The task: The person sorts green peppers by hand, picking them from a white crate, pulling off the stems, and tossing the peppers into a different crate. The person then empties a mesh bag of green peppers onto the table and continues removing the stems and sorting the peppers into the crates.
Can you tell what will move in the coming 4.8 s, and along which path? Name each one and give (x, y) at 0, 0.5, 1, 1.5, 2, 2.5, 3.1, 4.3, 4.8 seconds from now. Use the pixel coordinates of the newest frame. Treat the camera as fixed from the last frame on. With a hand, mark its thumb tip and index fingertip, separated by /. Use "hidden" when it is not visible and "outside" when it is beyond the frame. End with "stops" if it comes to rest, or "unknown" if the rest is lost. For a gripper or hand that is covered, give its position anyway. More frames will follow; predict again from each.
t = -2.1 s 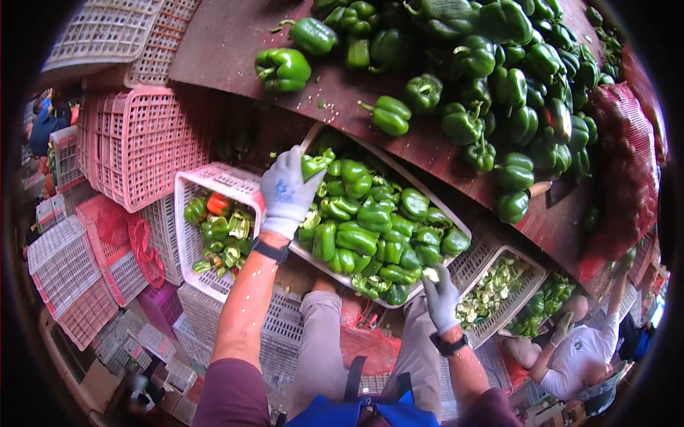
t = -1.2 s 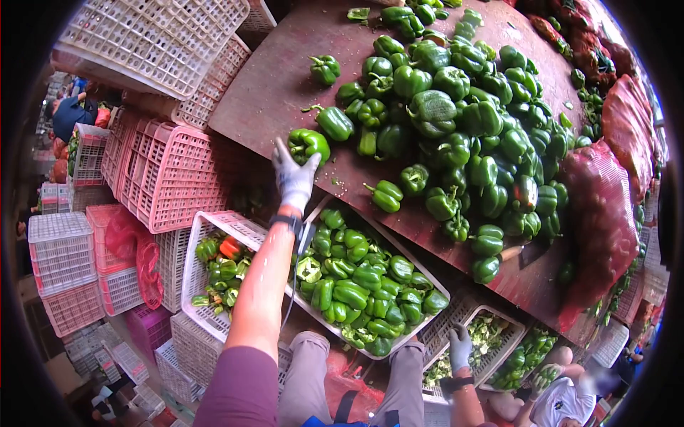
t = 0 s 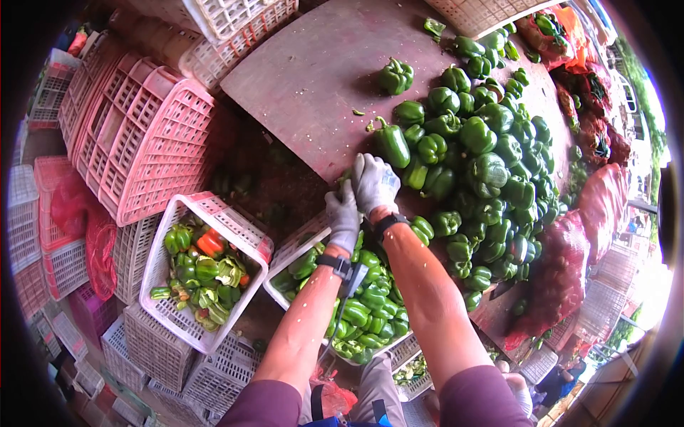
large green bell pepper: (347, 179) (358, 257) (354, 325) (350, 337) (364, 327) (344, 328) (344, 325) (323, 265) (331, 266)
pale pepper core with stem: hidden hidden hidden hidden hidden (338, 302) (340, 298) (305, 303) (342, 340)
left hand: (350, 181)/(341, 194) (353, 250)/(351, 240) (355, 333)/(353, 314) (347, 345)/(349, 327) (357, 330)/(364, 309) (344, 305)/(340, 294) (345, 299)/(337, 285) (292, 299)/(307, 291) (348, 346)/(341, 313)
right hand: (358, 160)/(362, 167) (355, 277)/(370, 234) (360, 345)/(360, 318) (368, 346)/(356, 332) (369, 333)/(364, 315) (349, 339)/(358, 319) (345, 318)/(349, 298) (318, 253)/(321, 231) (346, 351)/(342, 330)

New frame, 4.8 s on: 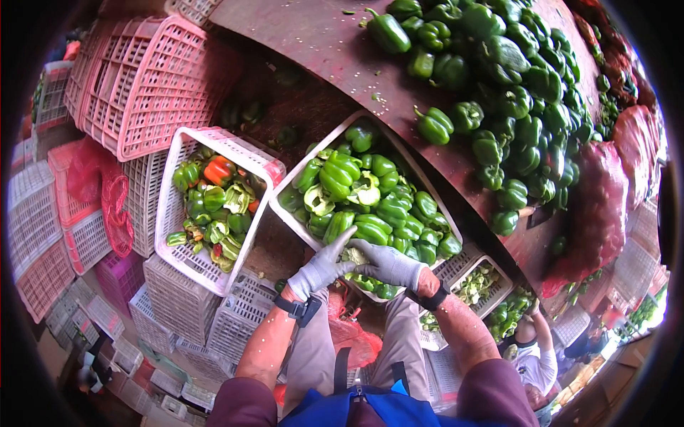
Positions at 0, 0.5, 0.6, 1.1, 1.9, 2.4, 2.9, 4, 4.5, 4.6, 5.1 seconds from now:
green bell pepper: (486, 148) (486, 148) (486, 148) (486, 148) (443, 232) (421, 249) (394, 260) (420, 272) hidden hidden hidden
pale pepper core with stem: (351, 256) (401, 268) (429, 273) hidden hidden hidden hidden hidden hidden hidden hidden
left hand: (359, 264)/(351, 225) (399, 271)/(402, 252) (399, 265)/(402, 247) (384, 218)/(384, 187) (452, 233)/(449, 220) (424, 242)/(428, 241) (409, 266)/(413, 236) (416, 277)/(429, 263) (421, 202)/(426, 179) (426, 212)/(429, 186) (439, 214)/(436, 189)
right hand: (355, 269)/(351, 244) (407, 280)/(414, 260) (431, 284)/(438, 268) (493, 206)/(523, 183) (473, 234)/(473, 207) (442, 227)/(438, 228) (456, 219)/(448, 220) (437, 292)/(441, 285) (462, 309)/(467, 307) (459, 310)/(465, 309) (470, 289)/(475, 281)

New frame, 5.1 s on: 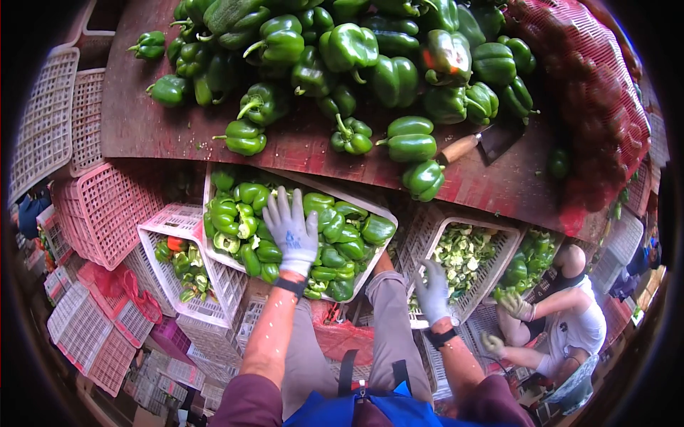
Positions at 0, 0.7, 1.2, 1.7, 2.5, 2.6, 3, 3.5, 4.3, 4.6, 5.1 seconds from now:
green bell pepper: (411, 139) (399, 141) (376, 263) (363, 277) (369, 277) (366, 274) (342, 275) (333, 292) (292, 227) hidden hidden
left hand: (318, 212)/(299, 189) (344, 211)/(323, 189) (380, 279)/(363, 243) (367, 287)/(361, 272) (332, 264)/(321, 234) (338, 260)/(330, 228) (337, 283)/(337, 262) (319, 277)/(323, 269) (255, 270)/(263, 253) (327, 288)/(329, 269) (436, 195)/(435, 156)
right hand: (420, 276)/(425, 263) (409, 158)/(390, 124) (381, 261)/(380, 242) (368, 274)/(373, 266) (387, 259)/(368, 258) (383, 257)/(364, 255) (347, 269)/(342, 262) (320, 300)/(334, 284) (285, 239)/(281, 213) (336, 302)/(334, 273) (435, 273)/(445, 258)

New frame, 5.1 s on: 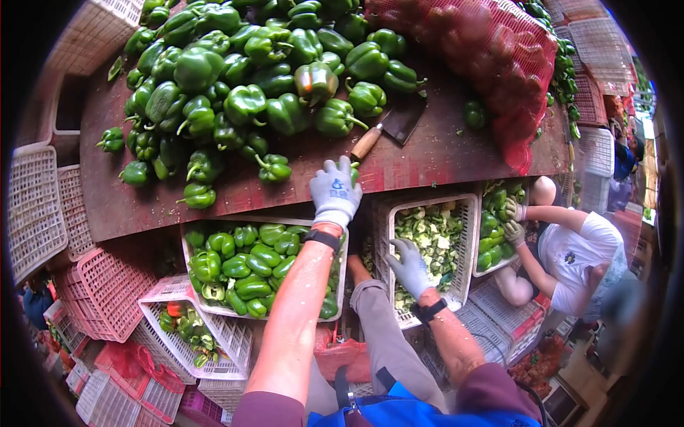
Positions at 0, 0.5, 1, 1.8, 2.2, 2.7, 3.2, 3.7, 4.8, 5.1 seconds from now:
green bell pepper: (347, 174) (327, 241) (305, 266) (272, 320) (274, 312) (303, 339) (290, 313) hidden hidden hidden
green bell pepper: (335, 117) (335, 117) (335, 117) (335, 117) (335, 117) (335, 117) (335, 117) (335, 117) (307, 263) (296, 289)
left hand: (356, 187)/(341, 157) (337, 245)/(314, 226) (315, 271)/(291, 254) (248, 311)/(270, 302) (247, 305)/(273, 294) (295, 331)/(304, 326) (286, 309)/(274, 314) (282, 305)/(275, 311) (280, 268)/(297, 253) (286, 289)/(296, 276)
right hand: (389, 256)/(395, 241) (341, 223)/(331, 224) (308, 245)/(305, 249) (287, 257)/(286, 235) (279, 256)/(277, 225) (306, 328)/(302, 315) (392, 276)/(397, 269) (418, 268)/(434, 249) (306, 286)/(316, 237) (290, 301)/(292, 274)

